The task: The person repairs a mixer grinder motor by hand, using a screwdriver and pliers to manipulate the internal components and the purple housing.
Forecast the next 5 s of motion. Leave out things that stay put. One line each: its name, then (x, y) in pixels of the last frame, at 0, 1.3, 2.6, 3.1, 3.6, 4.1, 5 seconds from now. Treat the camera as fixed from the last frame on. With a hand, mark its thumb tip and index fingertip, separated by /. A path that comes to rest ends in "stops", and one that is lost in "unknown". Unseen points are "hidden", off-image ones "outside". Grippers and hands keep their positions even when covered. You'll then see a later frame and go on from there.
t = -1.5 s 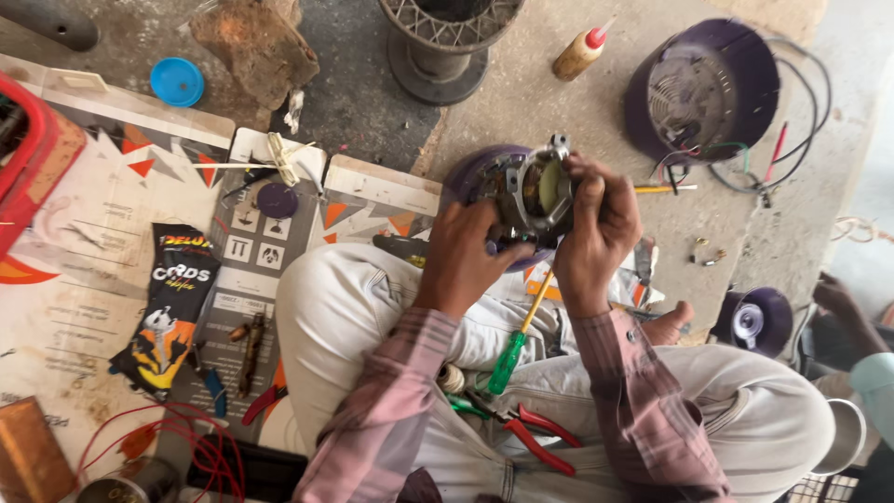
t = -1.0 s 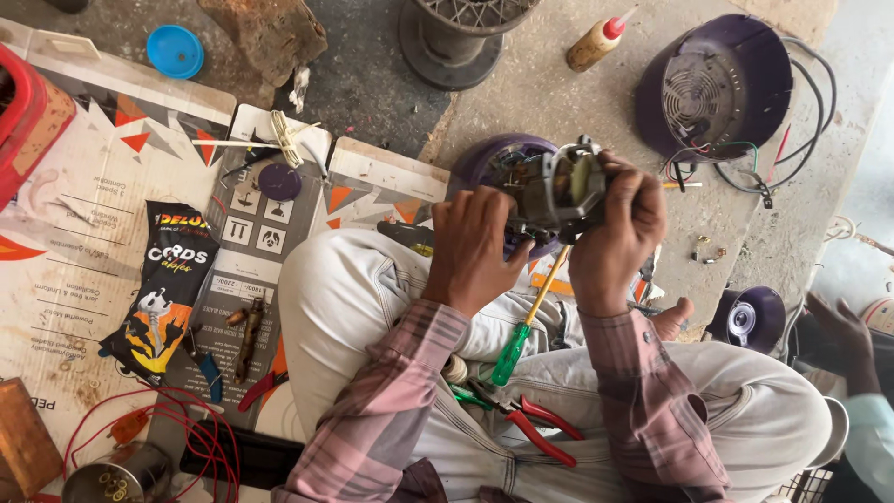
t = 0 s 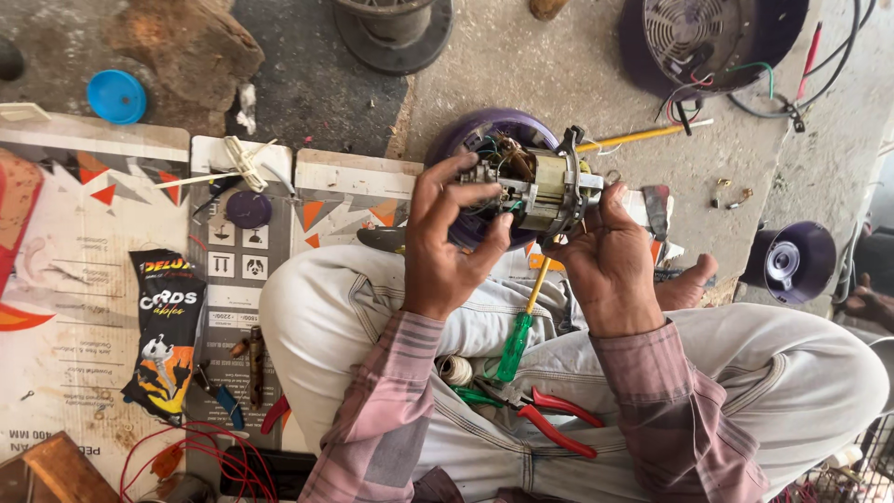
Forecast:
metal electric motor: (542, 187) (517, 148) (519, 155) (511, 162) (507, 165) (509, 163) (503, 158)
left hand: (505, 218)/(492, 188) (494, 205)/(474, 164) (489, 216)/(475, 154) (479, 206)/(471, 153) (481, 200)/(471, 156) (479, 206)/(476, 167) (475, 210)/(477, 159)
right hand: (623, 186)/(589, 177) (507, 199)/(491, 164) (497, 201)/(486, 162) (499, 200)/(488, 169) (495, 198)/(481, 172) (504, 204)/(481, 174) (501, 182)/(499, 152)

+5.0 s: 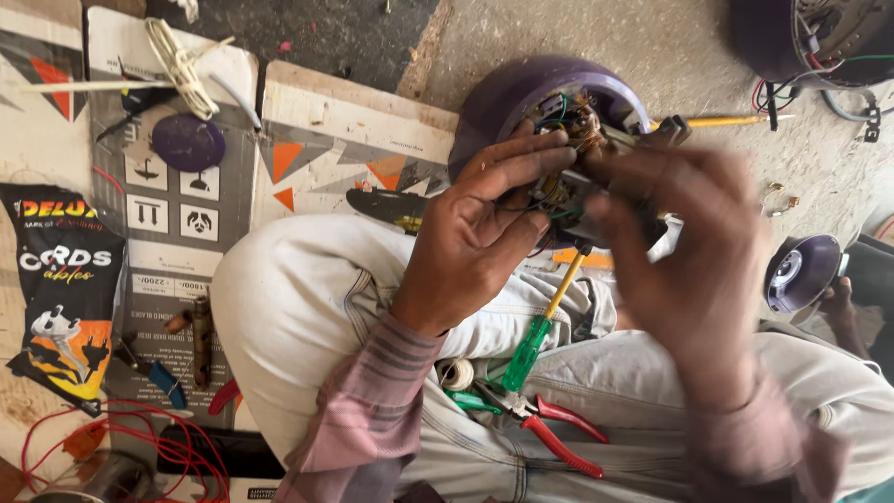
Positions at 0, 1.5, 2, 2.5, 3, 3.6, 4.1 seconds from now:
metal electric motor: (603, 168) (601, 165) (604, 143) (605, 145) (607, 148) (612, 184) (603, 189)
left hand: (539, 225)/(562, 158) (545, 214)/(562, 168) (544, 210)/(559, 158) (544, 206)/(561, 153) (539, 211)/(556, 157) (536, 218)/(555, 161) (529, 227)/(548, 156)
right hand: (593, 200)/(604, 161) (562, 227)/(574, 178) (562, 209)/(567, 184) (561, 215)/(570, 176) (576, 221)/(572, 180) (745, 248)/(740, 251) (606, 276)/(637, 252)

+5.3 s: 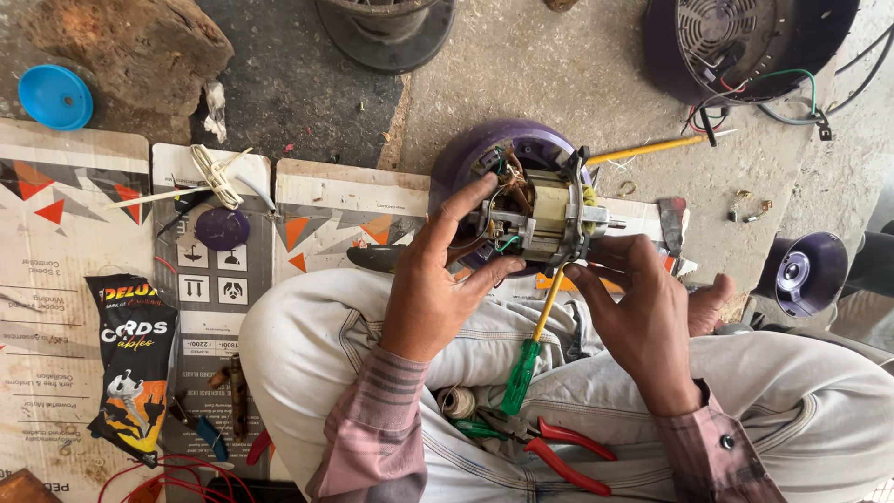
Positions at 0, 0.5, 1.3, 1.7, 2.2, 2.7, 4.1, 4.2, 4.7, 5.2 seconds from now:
metal electric motor: (542, 214) (536, 219) (586, 235) (606, 248) (632, 243) (607, 230) (564, 209) (566, 204) (587, 207) (599, 205)
purple dome-shaped motor housing: (503, 179) (503, 179) (503, 179) (503, 179) (503, 179) (486, 202) (501, 196) (501, 197) (513, 202) (520, 207)
left hand: (522, 268)/(490, 181) (527, 280)/(457, 168) (528, 282)/(531, 235) (549, 305)/(548, 253) (484, 269)/(454, 188) (463, 211)/(413, 164) (486, 216)/(424, 133) (487, 216)/(431, 136) (488, 216)/(435, 135) (526, 265)/(456, 136)
right hand: (575, 271)/(602, 251) (583, 262)/(592, 213) (653, 267)/(659, 223) (695, 289)/(685, 226) (694, 294)/(767, 230) (650, 268)/(724, 213) (558, 262)/(630, 198) (556, 250)/(628, 190) (573, 257)/(636, 197) (584, 247)/(638, 187)

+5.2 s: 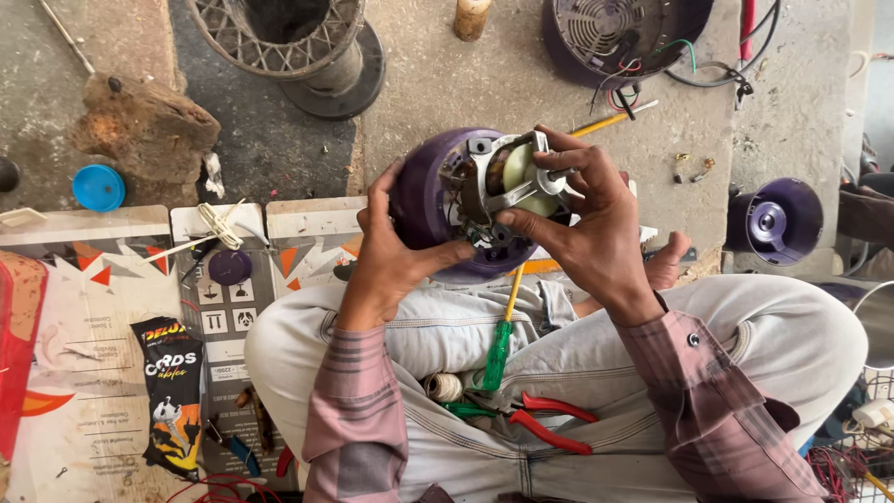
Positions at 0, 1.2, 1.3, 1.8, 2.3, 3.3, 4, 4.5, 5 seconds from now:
metal electric motor: (506, 184) (522, 161) (524, 163) (532, 158) (524, 158) (509, 167) (517, 157) (516, 158) (518, 250)
purple dome-shaped motor housing: (454, 203) (496, 164) (496, 164) (496, 164) (496, 164) (474, 170) (470, 158) (455, 155) (455, 107)
left hand: (473, 250)/(400, 161) (452, 212)/(450, 172) (465, 213)/(477, 182) (465, 171)/(466, 153) (471, 160)/(474, 136) (452, 179)/(409, 159) (462, 181)/(402, 152) (462, 162)/(386, 119) (418, 236)/(341, 146)
right hand: (504, 221)/(533, 162) (522, 193)/(558, 141) (521, 191)/(557, 139) (529, 184)/(567, 139) (518, 189)/(555, 140) (489, 196)/(531, 154) (498, 176)/(549, 137) (505, 176)/(554, 133) (527, 330)/(573, 250)

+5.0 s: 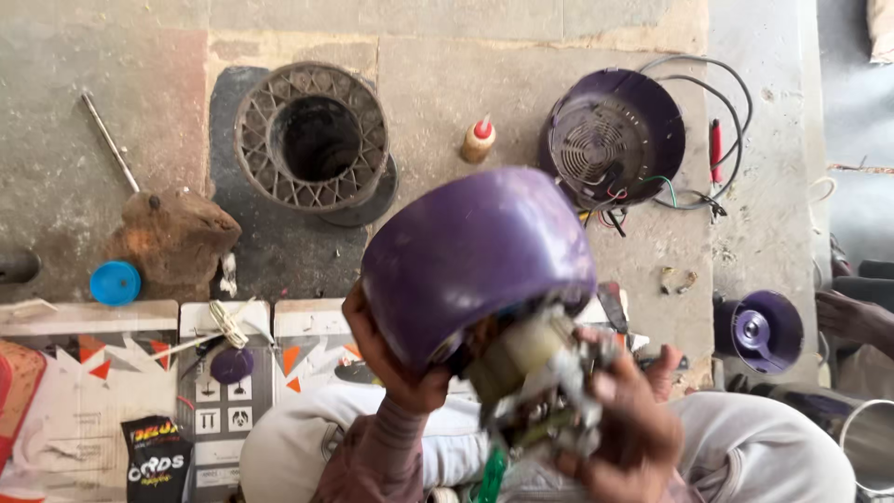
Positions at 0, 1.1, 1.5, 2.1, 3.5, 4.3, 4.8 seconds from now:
metal electric motor: (534, 380) (563, 333) (558, 327) (552, 305) (486, 249) (479, 247) (489, 275)
purple dome-shaped motor housing: (478, 265) (473, 257) (471, 250) (466, 250) (456, 248) (439, 255) (427, 271)
left hand: (438, 365)/(367, 269) (464, 354)/(388, 266) (459, 339)/(386, 253) (465, 317)/(398, 239) (464, 284)/(402, 227) (489, 301)/(390, 240) (465, 320)/(372, 240)
right hand: (543, 464)/(586, 386) (572, 411)/(620, 394) (561, 405)/(612, 361) (557, 372)/(621, 320) (479, 279)/(516, 238) (475, 278)/(502, 231) (494, 318)/(530, 268)

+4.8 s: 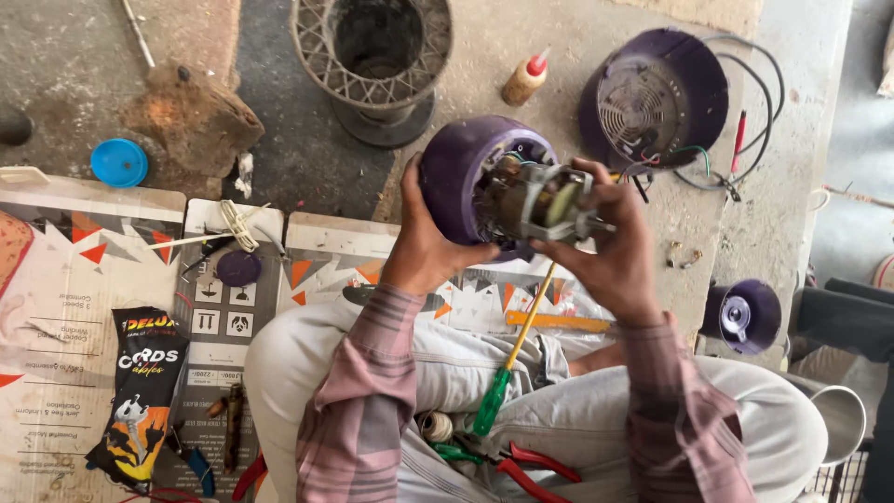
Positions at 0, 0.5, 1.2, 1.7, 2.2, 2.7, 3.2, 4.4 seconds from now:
metal electric motor: (538, 203) (537, 198) (554, 171) (538, 174) (517, 184) (510, 186) (512, 180) (512, 179)
purple dome-shaped motor housing: (483, 184) (484, 192) (492, 178) (482, 184) (489, 183) (485, 176) (495, 168) (494, 175)
left hand: (495, 249)/(413, 152) (494, 258)/(426, 156) (493, 247)/(418, 153) (482, 247)/(405, 162) (490, 245)/(415, 154) (476, 235)/(409, 140) (480, 225)/(464, 170) (469, 173)/(436, 140)
right hand: (534, 247)/(582, 200) (531, 241)/(574, 195) (539, 232)/(589, 151) (524, 223)/(557, 166) (508, 227)/(534, 178) (508, 232)/(531, 186) (507, 225)/(529, 180) (504, 222)/(524, 175)

